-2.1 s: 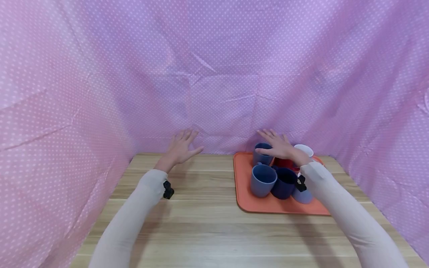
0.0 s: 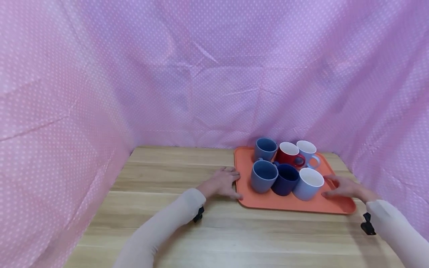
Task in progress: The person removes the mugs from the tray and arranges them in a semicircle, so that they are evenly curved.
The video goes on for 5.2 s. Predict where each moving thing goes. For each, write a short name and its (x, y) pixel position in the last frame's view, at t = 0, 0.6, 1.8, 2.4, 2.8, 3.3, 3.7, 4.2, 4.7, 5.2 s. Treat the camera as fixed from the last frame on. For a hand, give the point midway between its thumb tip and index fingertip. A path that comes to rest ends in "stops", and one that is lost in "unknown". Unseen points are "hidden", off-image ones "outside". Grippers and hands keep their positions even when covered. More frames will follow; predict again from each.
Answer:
orange plastic tray: (288, 179) (264, 179) (206, 175) stops
pale blue mug with white interior: (309, 184) (282, 184) (218, 180) stops
navy blue mug: (285, 180) (259, 180) (196, 176) stops
gray-blue mug: (263, 176) (237, 178) (172, 173) stops
left hand: (241, 187) (214, 190) (154, 189) (159, 187) (158, 187) (157, 192) stops
right hand: (325, 187) (300, 191) (245, 193) (247, 193) (247, 191) (242, 180) (231, 171) (221, 176) (217, 177) (214, 177)

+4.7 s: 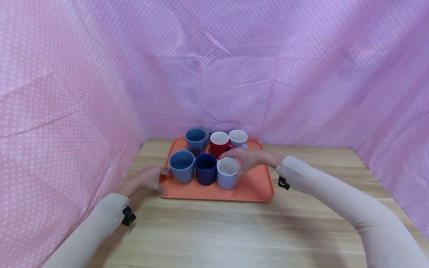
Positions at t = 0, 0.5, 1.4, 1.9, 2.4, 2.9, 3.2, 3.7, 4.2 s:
pale blue mug with white interior: (227, 173) (227, 173) (231, 175) (237, 176) (248, 174) (262, 166) (275, 158) (286, 152) (284, 149)
right hand: (226, 170) (224, 171) (227, 174) (233, 177) (245, 173) (261, 164) (273, 156) (284, 147) (282, 143)

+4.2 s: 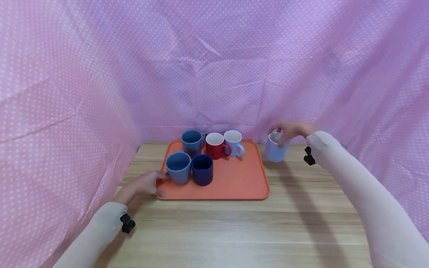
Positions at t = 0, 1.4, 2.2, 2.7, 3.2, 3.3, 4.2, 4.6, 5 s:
right hand: (275, 141) (270, 143) (270, 143) (267, 140) (246, 142) (236, 146) (199, 165) (196, 166) (196, 168)

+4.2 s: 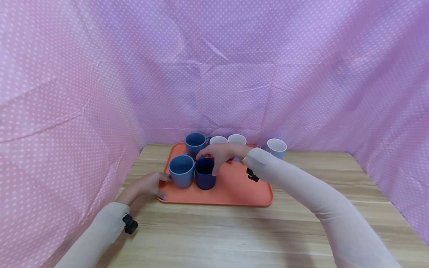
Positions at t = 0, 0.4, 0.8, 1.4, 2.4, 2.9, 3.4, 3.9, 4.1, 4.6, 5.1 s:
navy blue mug: (205, 173) (205, 173) (205, 173) (207, 174) (245, 170) (266, 170) (288, 172) (300, 169) (300, 167) (298, 164) (296, 160)
right hand: (202, 168) (199, 169) (199, 171) (201, 172) (242, 170) (265, 168) (287, 168) (300, 166) (299, 163) (298, 161) (295, 157)

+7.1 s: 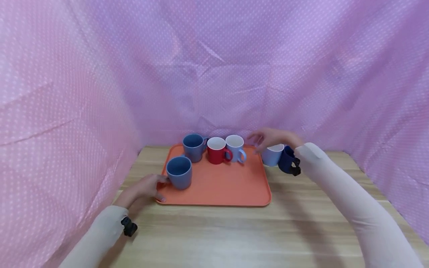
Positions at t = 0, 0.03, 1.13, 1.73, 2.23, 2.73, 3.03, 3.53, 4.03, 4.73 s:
gray-blue mug: (180, 173) (180, 173) (180, 173) (179, 172) (179, 173) (185, 175) (192, 177) (215, 177) (243, 177) (289, 177)
right hand: (250, 147) (247, 148) (183, 160) (174, 168) (173, 171) (178, 173) (184, 176) (209, 177) (238, 178) (287, 174)

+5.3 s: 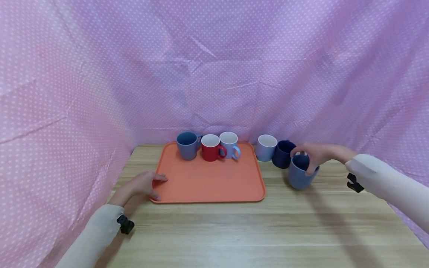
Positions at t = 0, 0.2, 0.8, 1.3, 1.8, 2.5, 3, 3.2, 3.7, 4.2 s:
gray-blue mug: (302, 172) (304, 169) (294, 157) (293, 150) (301, 158) stops
right hand: (300, 168) (303, 166) (302, 162) (300, 160) (303, 161) (303, 158) (279, 147) (266, 142) (238, 136) (230, 138)

